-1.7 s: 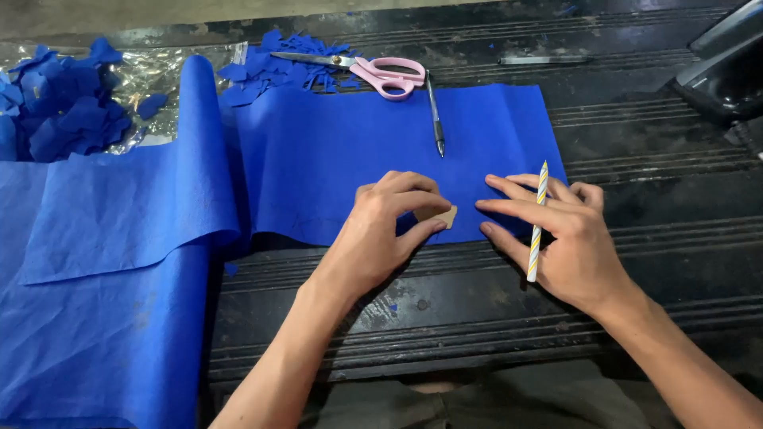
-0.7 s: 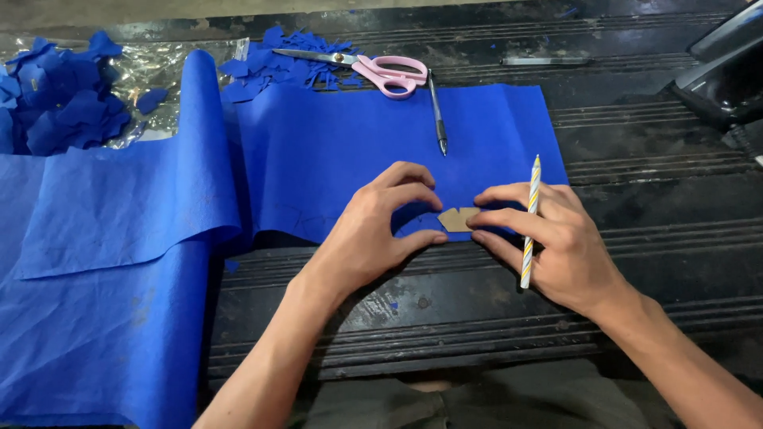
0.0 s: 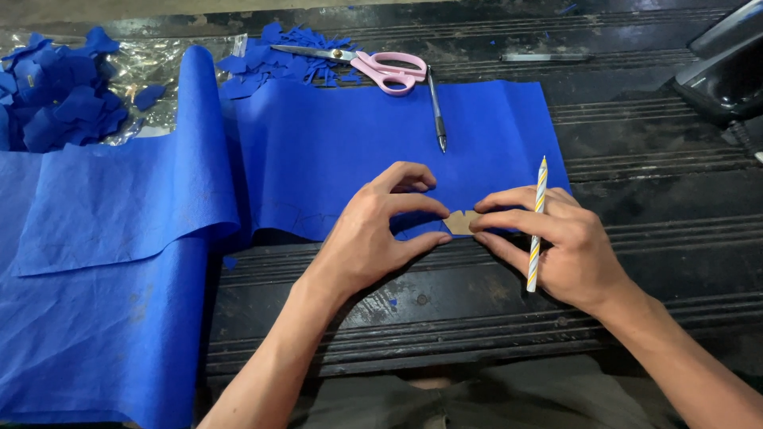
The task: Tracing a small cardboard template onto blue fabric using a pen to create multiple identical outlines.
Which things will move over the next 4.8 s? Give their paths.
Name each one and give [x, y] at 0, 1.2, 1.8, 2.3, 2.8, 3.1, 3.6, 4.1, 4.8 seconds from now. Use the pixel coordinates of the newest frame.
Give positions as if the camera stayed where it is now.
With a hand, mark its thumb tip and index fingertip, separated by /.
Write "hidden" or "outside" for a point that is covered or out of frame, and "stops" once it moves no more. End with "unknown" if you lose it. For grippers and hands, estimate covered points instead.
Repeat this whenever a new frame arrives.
small brown cardboard template: [461, 223] [467, 221] [467, 221] [468, 221] [469, 219] [468, 220] [467, 220] [475, 219] [481, 221]
yellow and white striped pen: [538, 224] [541, 219] [540, 220] [541, 219] [543, 218] [541, 218] [541, 218] [540, 217] [603, 206]
left hand: [448, 236]/[448, 220] [451, 235]/[449, 198] [450, 233]/[455, 218] [449, 235]/[455, 218] [449, 234]/[456, 218] [452, 234]/[452, 197] [450, 234]/[455, 217] [477, 222]/[477, 220] [478, 216]/[475, 234]
right hand: [478, 236]/[476, 225] [483, 235]/[481, 224] [485, 235]/[482, 224] [483, 234]/[484, 225] [485, 234]/[484, 224] [485, 232]/[484, 223] [485, 233]/[483, 224] [483, 234]/[485, 226] [601, 172]/[534, 185]

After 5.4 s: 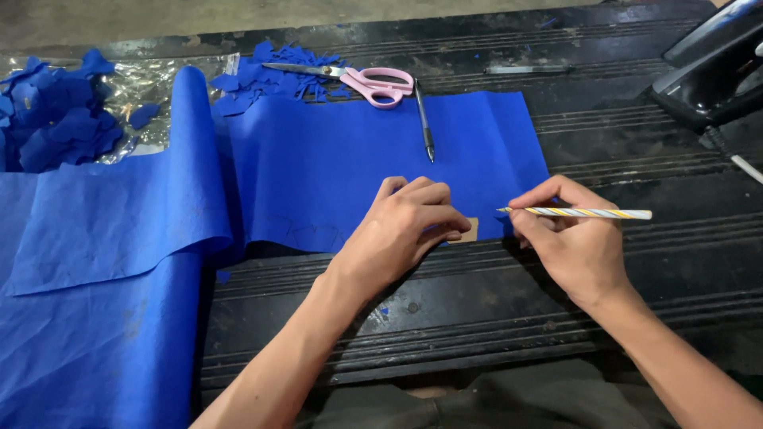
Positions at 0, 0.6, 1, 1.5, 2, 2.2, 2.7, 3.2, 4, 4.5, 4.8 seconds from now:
yellow and white striped pen: [575, 212] [559, 208] [567, 206] [555, 205] [546, 208] [545, 208] [545, 207] [545, 220] [546, 220] [547, 231] [546, 230]
right hand: [511, 207]/[515, 211] [498, 213]/[499, 216] [508, 211]/[509, 194] [492, 217]/[500, 211] [492, 214]/[498, 215] [491, 214]/[497, 216] [489, 215]/[496, 214] [493, 218]/[503, 220] [492, 220]/[503, 225] [492, 230]/[503, 235] [495, 227]/[507, 235]

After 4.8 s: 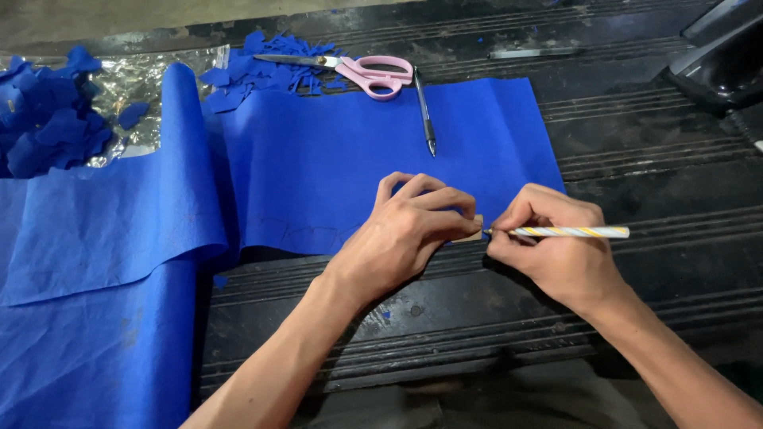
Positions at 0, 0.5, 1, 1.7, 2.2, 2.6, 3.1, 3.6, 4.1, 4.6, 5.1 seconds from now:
right hand: [501, 228]/[513, 236] [497, 234]/[512, 241] [495, 229]/[512, 237] [498, 227]/[510, 234] [498, 217]/[510, 228] [497, 239]/[514, 245] [495, 217]/[508, 223] stops

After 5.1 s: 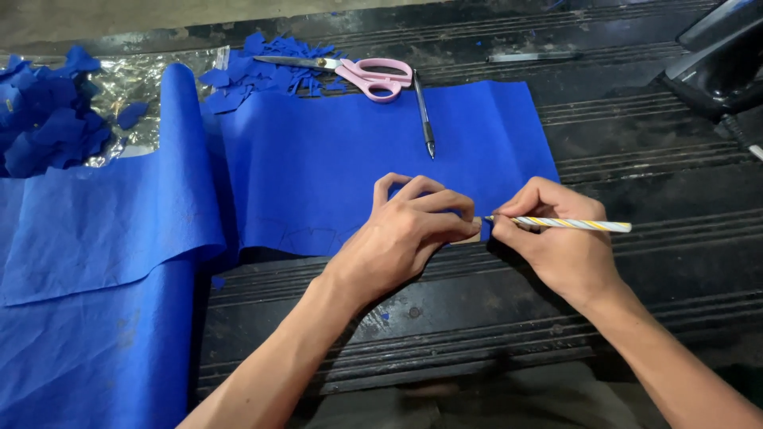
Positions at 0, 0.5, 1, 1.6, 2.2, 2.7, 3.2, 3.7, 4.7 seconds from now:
small brown cardboard template: [472, 234] [472, 232] [470, 234] [463, 234] [465, 233] [457, 236] stops
yellow and white striped pen: [557, 223] [555, 224] [576, 211] [521, 212] [541, 199] [445, 186] [477, 142] [514, 192] [525, 218]
left hand: [466, 237]/[474, 243] [463, 236]/[474, 241] [465, 238]/[473, 244] [454, 251]/[453, 257] [458, 255]/[458, 255] [455, 251]/[453, 254] [454, 248]/[451, 249] stops
right hand: [495, 218]/[509, 223] [494, 219]/[507, 224] [530, 178]/[530, 189] [473, 227]/[471, 220] [479, 206]/[485, 198] [487, 204]/[463, 218] [463, 161]/[473, 181] [457, 198]/[457, 192] [466, 224]/[476, 226]

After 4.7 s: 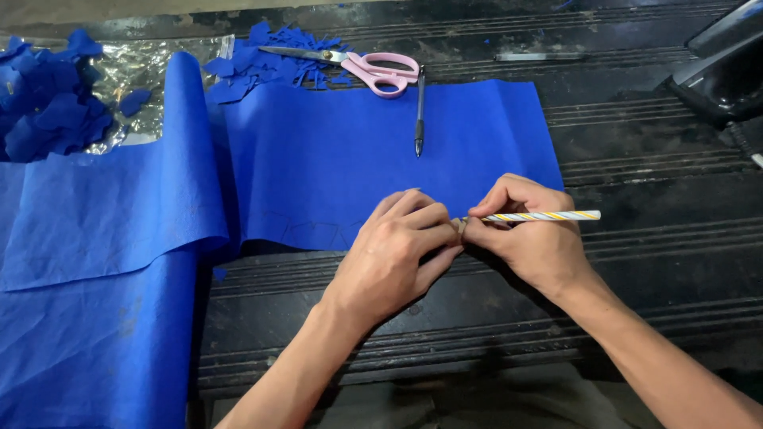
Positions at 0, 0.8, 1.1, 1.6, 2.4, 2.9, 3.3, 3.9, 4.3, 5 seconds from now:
yellow and white striped pen: [529, 217] [527, 223] [529, 218] [560, 196] [525, 214] [538, 178] [551, 195] [529, 206] [528, 208] [518, 180]
right hand: [470, 221]/[481, 224] [461, 224]/[481, 231] [462, 222]/[481, 227] [510, 171]/[503, 168] [475, 242]/[478, 211] [527, 159]/[486, 172] [494, 201]/[488, 195] [466, 216]/[476, 212] [465, 220]/[479, 217] [464, 220]/[473, 210]

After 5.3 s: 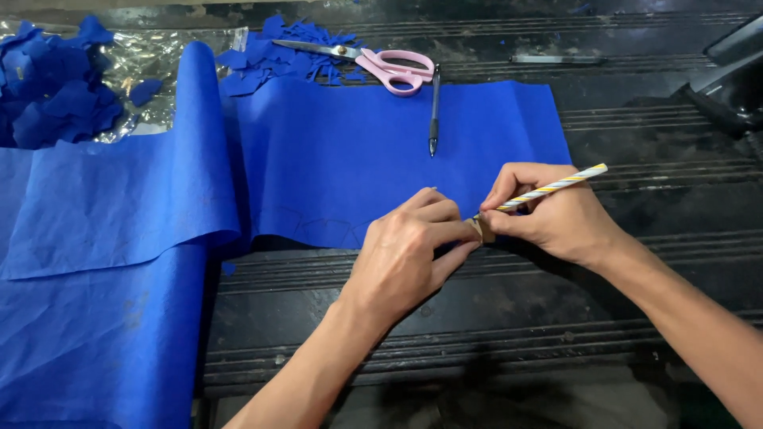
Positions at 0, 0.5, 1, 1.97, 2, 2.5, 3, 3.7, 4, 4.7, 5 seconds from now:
yellow and white striped pen: [540, 192] [537, 188] [542, 194] [539, 188] [540, 189] [542, 189] [511, 167] [505, 163] [502, 161] [503, 163] [505, 167]
right hand: [479, 217]/[494, 215] [478, 220]/[493, 215] [479, 227]/[496, 224] [480, 223]/[494, 218] [478, 221]/[493, 215] [483, 225]/[495, 221] [474, 215]/[486, 212] [470, 205]/[481, 213] stops

